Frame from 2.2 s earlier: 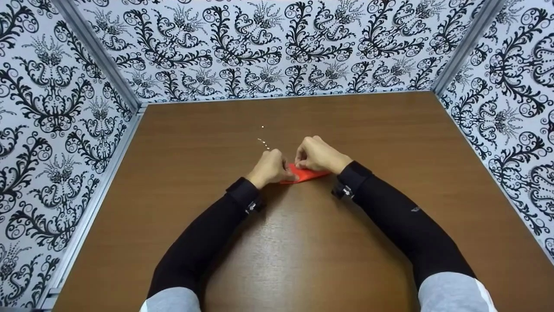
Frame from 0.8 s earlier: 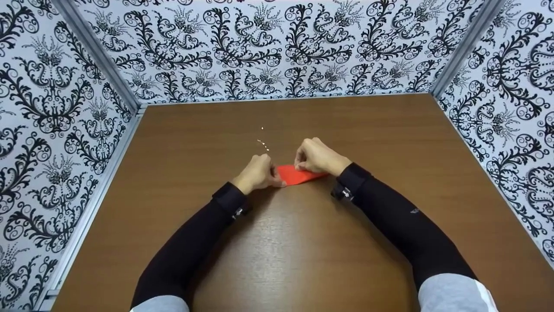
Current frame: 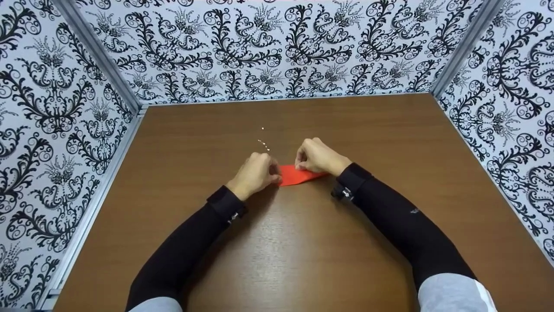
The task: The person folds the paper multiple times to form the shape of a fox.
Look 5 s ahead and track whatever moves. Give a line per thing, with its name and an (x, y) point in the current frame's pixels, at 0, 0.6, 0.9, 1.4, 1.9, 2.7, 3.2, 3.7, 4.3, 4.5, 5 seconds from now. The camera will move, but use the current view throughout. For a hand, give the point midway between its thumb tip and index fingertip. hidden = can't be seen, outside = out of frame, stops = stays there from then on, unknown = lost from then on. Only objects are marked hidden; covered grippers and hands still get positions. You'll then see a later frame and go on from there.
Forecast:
right hand: (298, 169) (298, 169) (298, 169) (300, 168) (301, 182) (302, 183) (306, 183) (307, 183) (313, 183) (316, 183) (325, 181)

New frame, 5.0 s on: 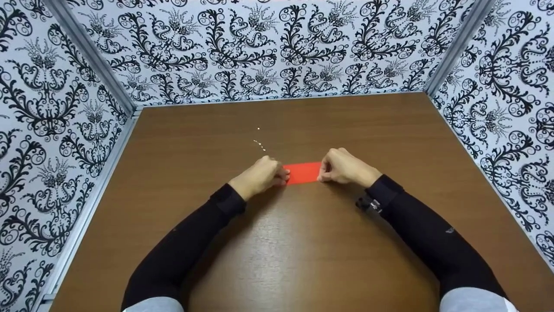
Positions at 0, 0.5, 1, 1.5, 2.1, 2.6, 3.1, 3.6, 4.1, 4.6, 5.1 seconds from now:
red origami paper: (299, 173) (300, 173) (299, 173) (301, 173) (301, 173) (300, 173) (300, 172) (298, 169) (298, 159) (296, 153) (294, 147)
left hand: (288, 184) (289, 184) (289, 184) (289, 184) (290, 183) (289, 184) (290, 185) (291, 164) (295, 154) (288, 154) (285, 148)
right hand: (322, 181) (324, 180) (326, 176) (330, 159) (332, 161) (332, 164) (332, 161) (331, 156) (329, 146) (326, 142) (325, 131)

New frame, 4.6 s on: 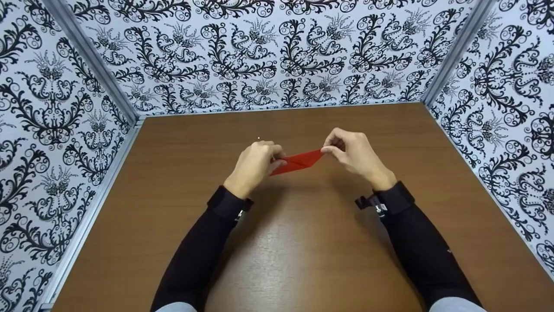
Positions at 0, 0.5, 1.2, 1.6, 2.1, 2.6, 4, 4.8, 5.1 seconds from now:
red origami paper: (295, 162) (293, 155) (293, 151) (299, 153) (299, 153) (298, 149) (292, 137) stops
left hand: (287, 163) (285, 157) (288, 156) (294, 161) (294, 160) (294, 158) (287, 147) stops
right hand: (325, 151) (323, 140) (315, 147) (314, 149) (312, 153) (308, 159) (301, 172) (301, 169) (302, 164)

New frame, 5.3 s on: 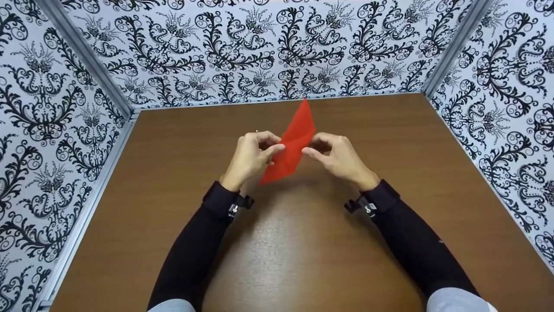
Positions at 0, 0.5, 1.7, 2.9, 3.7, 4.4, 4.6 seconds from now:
red origami paper: (293, 144) (291, 165) (294, 178) (306, 173) stops
left hand: (286, 149) (288, 161) (288, 174) (297, 184) stops
right hand: (305, 152) (310, 143) (320, 166) (332, 165) (334, 164) (326, 173) (321, 177)

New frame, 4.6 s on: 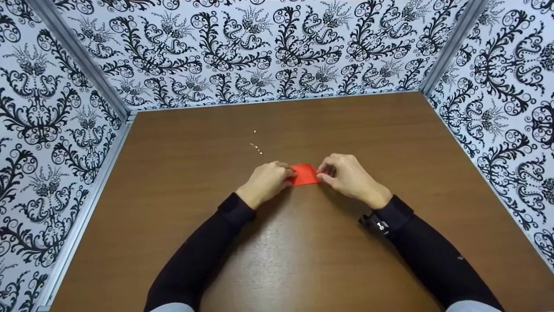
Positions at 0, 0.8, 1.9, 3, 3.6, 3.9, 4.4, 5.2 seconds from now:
right hand: (320, 178) (312, 193) (310, 198) (308, 197) (308, 198) (307, 200) (315, 175) (304, 169)

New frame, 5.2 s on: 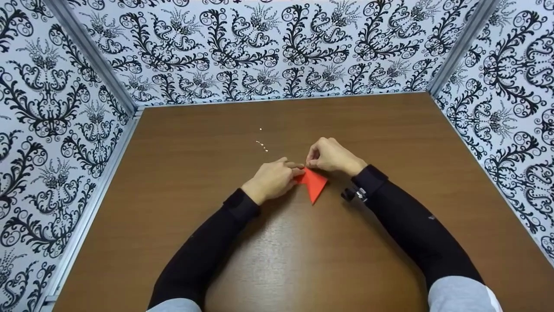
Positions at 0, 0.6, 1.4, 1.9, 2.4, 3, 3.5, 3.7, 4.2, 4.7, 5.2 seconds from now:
right hand: (309, 167) (311, 169) (310, 170) (311, 170) (317, 175) (324, 178) (331, 183) (332, 184) (332, 184) (322, 173) (311, 177)

